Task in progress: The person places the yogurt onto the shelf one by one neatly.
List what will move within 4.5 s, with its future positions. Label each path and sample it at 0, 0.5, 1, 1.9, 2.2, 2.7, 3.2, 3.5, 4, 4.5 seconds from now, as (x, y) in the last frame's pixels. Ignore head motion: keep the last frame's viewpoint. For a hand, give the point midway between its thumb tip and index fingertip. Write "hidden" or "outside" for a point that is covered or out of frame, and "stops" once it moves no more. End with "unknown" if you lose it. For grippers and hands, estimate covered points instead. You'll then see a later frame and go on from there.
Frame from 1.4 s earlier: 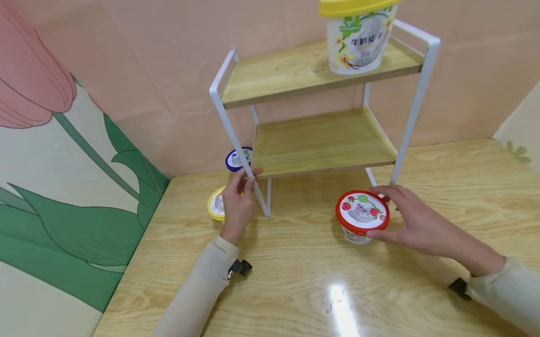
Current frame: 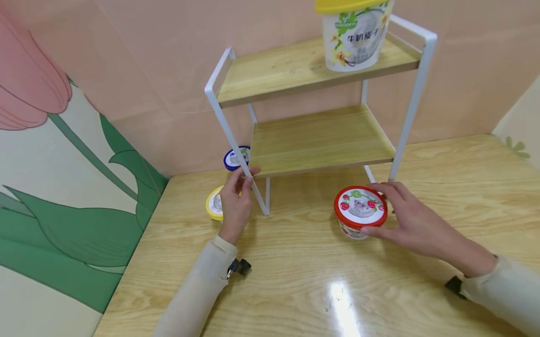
red-lidded strawberry yogurt tub: (359, 213) (361, 212) (361, 211) (360, 212) (360, 212) (360, 212) (360, 213) (359, 214) (362, 205) (362, 186)
right hand: (376, 210) (379, 209) (381, 208) (380, 209) (379, 210) (379, 210) (378, 209) (378, 208) (381, 200) (383, 182)

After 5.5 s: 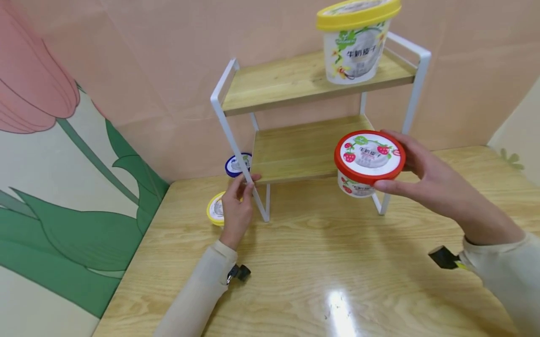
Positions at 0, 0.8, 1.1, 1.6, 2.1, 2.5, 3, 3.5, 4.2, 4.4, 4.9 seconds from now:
red-lidded strawberry yogurt tub: (366, 164) (361, 158) (360, 155) (357, 151) (352, 146) (352, 144) (351, 140) stops
right hand: (388, 159) (385, 150) (384, 147) (379, 141) (376, 134) (376, 132) (375, 128) (379, 127) (403, 156) (413, 157) (410, 165)

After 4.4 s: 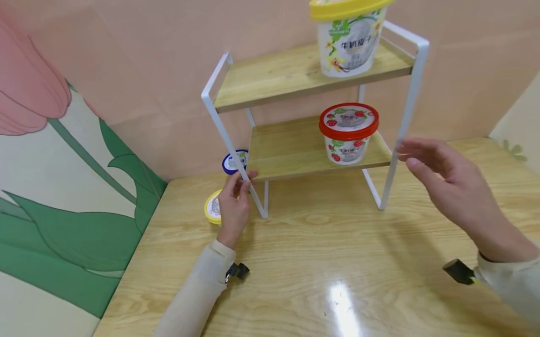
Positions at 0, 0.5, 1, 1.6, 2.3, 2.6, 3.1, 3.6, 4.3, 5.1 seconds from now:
yellow-lidded vanilla yogurt tub: (215, 209) (215, 209) (215, 209) (215, 209) (215, 209) (216, 217) (220, 219) (228, 230) (229, 243) (244, 243)
left hand: (260, 174) (260, 174) (260, 175) (258, 176) (225, 197) (229, 202) (233, 206) (238, 214) (235, 225) (247, 230)
right hand: (412, 152) (410, 160) (408, 162) stops

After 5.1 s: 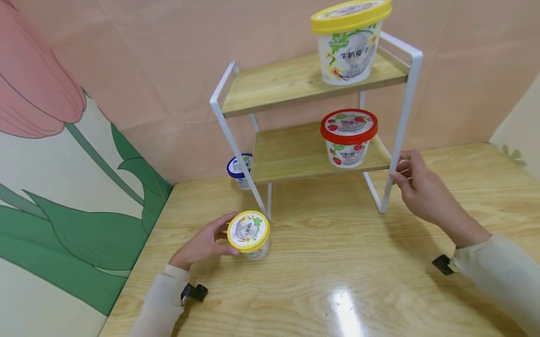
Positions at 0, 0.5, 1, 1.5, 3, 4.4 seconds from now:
yellow-lidded vanilla yogurt tub: (251, 235) (262, 234) (276, 233) (294, 232) (294, 232) (280, 210)
left hand: (251, 231) (263, 231) (279, 230) (295, 229) (298, 229) (281, 206)

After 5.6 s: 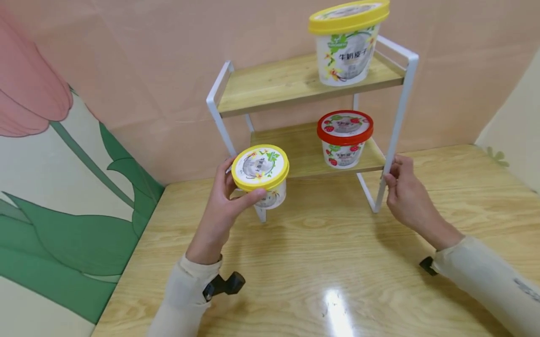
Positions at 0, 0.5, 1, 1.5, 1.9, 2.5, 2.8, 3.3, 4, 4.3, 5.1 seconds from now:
yellow-lidded vanilla yogurt tub: (262, 176) (263, 159) (256, 142) (250, 127) (242, 98) (252, 79) (255, 72) (258, 67) stops
left hand: (262, 172) (261, 154) (253, 136) (244, 121) (235, 91) (247, 65) (257, 56) (262, 46) (255, 44) (244, 77) (250, 179)

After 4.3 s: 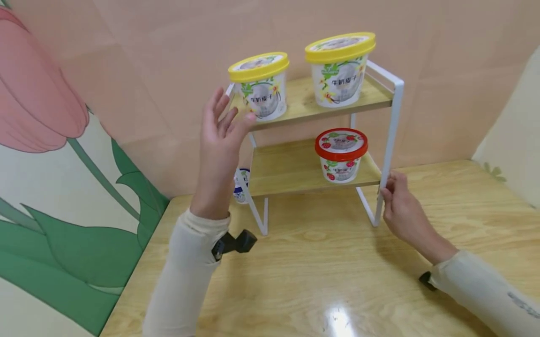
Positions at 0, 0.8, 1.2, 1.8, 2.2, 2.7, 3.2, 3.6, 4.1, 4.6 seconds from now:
blue-lidded yogurt tub: (241, 185) (241, 185) (241, 185) (241, 184) (241, 184) (243, 187) (242, 194) (242, 201) (242, 212) (241, 214)
left hand: (246, 99) (252, 191) (241, 189) (241, 183) (245, 183) (245, 185) (245, 192) (246, 199) (245, 210) (244, 212)

